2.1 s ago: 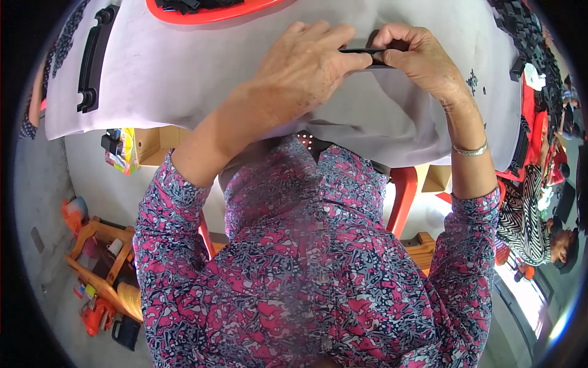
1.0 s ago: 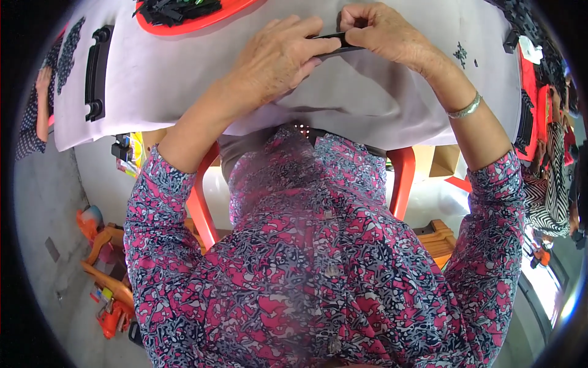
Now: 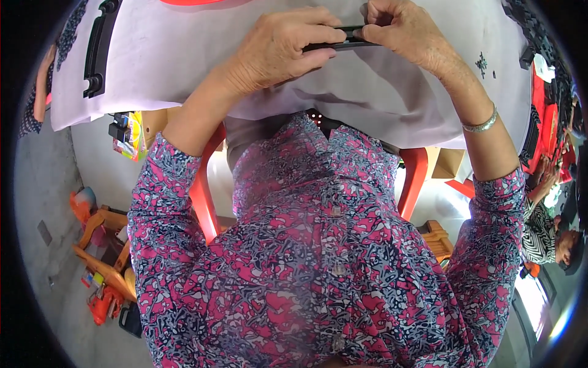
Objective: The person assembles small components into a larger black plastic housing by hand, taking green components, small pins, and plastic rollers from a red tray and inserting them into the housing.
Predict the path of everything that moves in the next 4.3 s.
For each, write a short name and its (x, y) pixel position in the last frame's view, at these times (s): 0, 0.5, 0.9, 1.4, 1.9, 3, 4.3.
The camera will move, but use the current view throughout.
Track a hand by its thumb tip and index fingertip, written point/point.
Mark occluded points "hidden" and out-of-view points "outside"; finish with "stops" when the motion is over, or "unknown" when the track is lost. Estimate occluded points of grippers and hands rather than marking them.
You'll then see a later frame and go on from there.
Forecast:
long black plastic housing: (347, 37) (342, 37) (342, 39) (336, 38) (336, 39) (339, 40) (331, 43)
left hand: (334, 51)/(350, 41) (324, 52)/(339, 35) (324, 55)/(336, 36) (309, 54)/(326, 36) (304, 58)/(331, 38) (310, 62)/(337, 41) (313, 53)/(329, 40)
right hand: (367, 33)/(381, 33) (362, 33)/(376, 31) (358, 33)/(372, 32) (354, 32)/(371, 33) (355, 34)/(369, 33) (358, 34)/(370, 36) (354, 36)/(364, 36)

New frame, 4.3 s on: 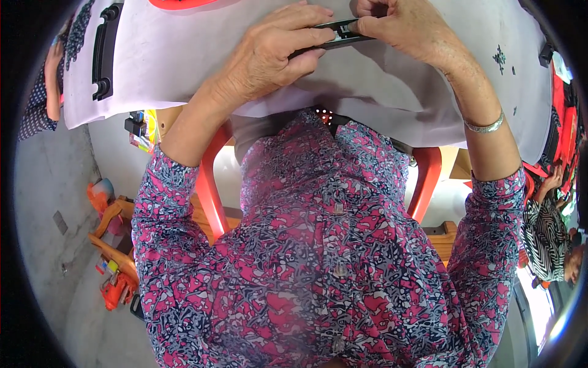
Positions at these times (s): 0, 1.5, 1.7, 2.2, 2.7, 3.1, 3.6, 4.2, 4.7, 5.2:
long black plastic housing: (338, 34) (361, 25) (359, 26) (359, 26) (358, 25) (355, 24) (353, 24) (344, 23) (343, 19) (355, 22)
left hand: (320, 45)/(335, 31) (335, 30)/(333, 9) (336, 35)/(335, 11) (336, 30)/(335, 13) (334, 29)/(335, 13) (330, 39)/(334, 17) (329, 44)/(337, 14) (323, 37)/(330, 16) (320, 31)/(334, 12) (328, 19)/(347, 8)
right hand: (363, 26)/(374, 25) (390, 37)/(384, 28) (386, 35)/(386, 25) (379, 35)/(381, 28) (368, 24)/(385, 29) (367, 23)/(383, 29) (364, 21)/(383, 28) (355, 18)/(372, 25) (356, 16)/(368, 22) (365, 21)/(379, 29)

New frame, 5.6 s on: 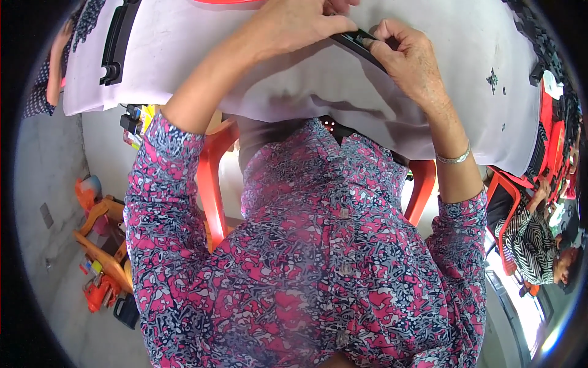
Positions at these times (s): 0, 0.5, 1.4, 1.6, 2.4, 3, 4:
long black plastic housing: (362, 43) (353, 42) (349, 44) (348, 43) (351, 47) (397, 16) (380, 19)
left hand: (352, 18)/(355, 7) (342, 31)/(346, 23) (336, 28)/(336, 26) (334, 31)/(332, 29) (349, 43)/(352, 41) (375, 1)/(394, 32) (349, 8)/(390, 27)
right hand: (370, 42)/(383, 50) (363, 40)/(375, 48) (360, 41)/(372, 48) (360, 41)/(370, 47) (379, 41)/(376, 37) (396, 32)/outside (378, 42)/(393, 14)

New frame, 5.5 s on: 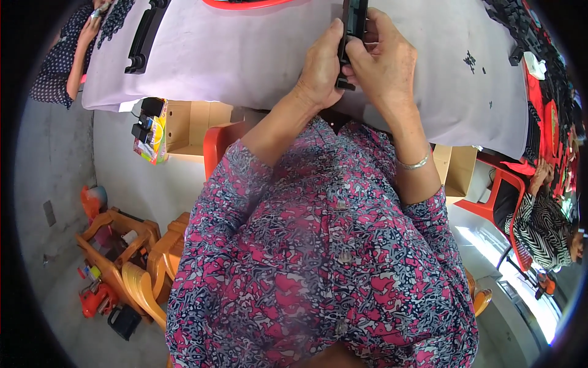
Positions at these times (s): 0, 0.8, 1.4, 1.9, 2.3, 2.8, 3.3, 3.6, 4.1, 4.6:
long black plastic housing: (354, 23) (349, 27) (346, 22) (348, 53) (352, 51) (347, 52) (342, 54) stops
left hand: (335, 21)/(365, 36) (345, 34)/(352, 40) (354, 39)/(358, 29) (321, 102)/(332, 75) (323, 59)/(332, 35) (328, 49)/(329, 48) (330, 49)/(330, 45) (331, 51)/(331, 47) (333, 56)/(335, 48) (334, 55)/(337, 50)
right hand: (354, 37)/(358, 18) (374, 22)/(384, 11) (357, 62)/(360, 37) (402, 64)/(381, 43) (405, 54)/(385, 36) (395, 64)/(378, 34) (362, 71)/(353, 52) (358, 68)/(353, 55) (362, 68)/(356, 56) (364, 69)/(357, 57)

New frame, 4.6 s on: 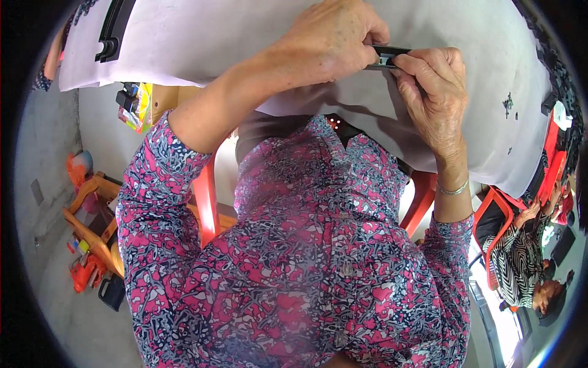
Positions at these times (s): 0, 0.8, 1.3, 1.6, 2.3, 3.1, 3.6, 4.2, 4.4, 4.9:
long black plastic housing: (380, 57) (393, 61) (396, 63) (396, 63) (396, 68) (404, 69) (402, 71) (398, 73) stops
left hand: (370, 53)/(373, 45) (377, 58)/(375, 50) (379, 58)/(370, 49) (382, 59)/(371, 50) (383, 68)/(376, 58) (401, 60)/(394, 57) (401, 67)/(397, 60) (404, 69)/(395, 63) stops
right hand: (399, 75)/(397, 62) (427, 74)/(425, 54) (434, 63)/(436, 48) (426, 59)/(421, 46) (431, 64)/(416, 54) (428, 69)/(418, 60) (419, 71)/(419, 63) (417, 70)/(418, 59) (417, 71)/(418, 58) (412, 70)/(414, 63)

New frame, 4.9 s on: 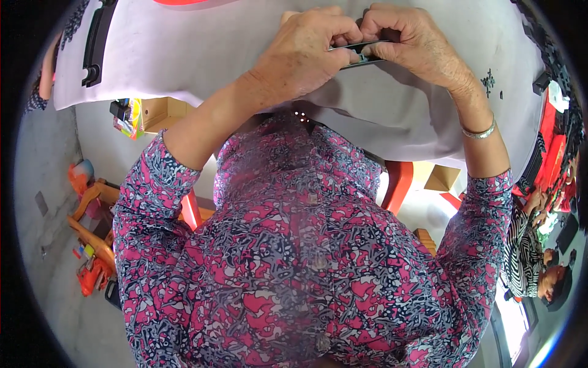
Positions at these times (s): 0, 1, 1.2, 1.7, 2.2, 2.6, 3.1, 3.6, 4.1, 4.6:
long black plastic housing: (356, 55) (335, 56) (334, 56) (338, 57) (339, 58) (338, 57) (346, 58) (352, 57) (358, 58) (361, 60)
left hand: (360, 49)/(354, 47) (316, 56)/(321, 48) (315, 57)/(318, 49) (316, 58)/(321, 50) (320, 53)/(327, 45) (318, 55)/(329, 46) (343, 54)/(351, 47) (352, 52)/(349, 44) (367, 54)/(351, 46) (370, 55)/(362, 47)
right hand: (375, 48)/(376, 40) (371, 48)/(377, 43) (367, 49)/(376, 44) (370, 48)/(377, 42) (384, 61)/(393, 54) (371, 51)/(376, 44) (385, 62)/(391, 53) (371, 51)/(382, 45) (377, 56)/(380, 46) (380, 54)/(378, 46)

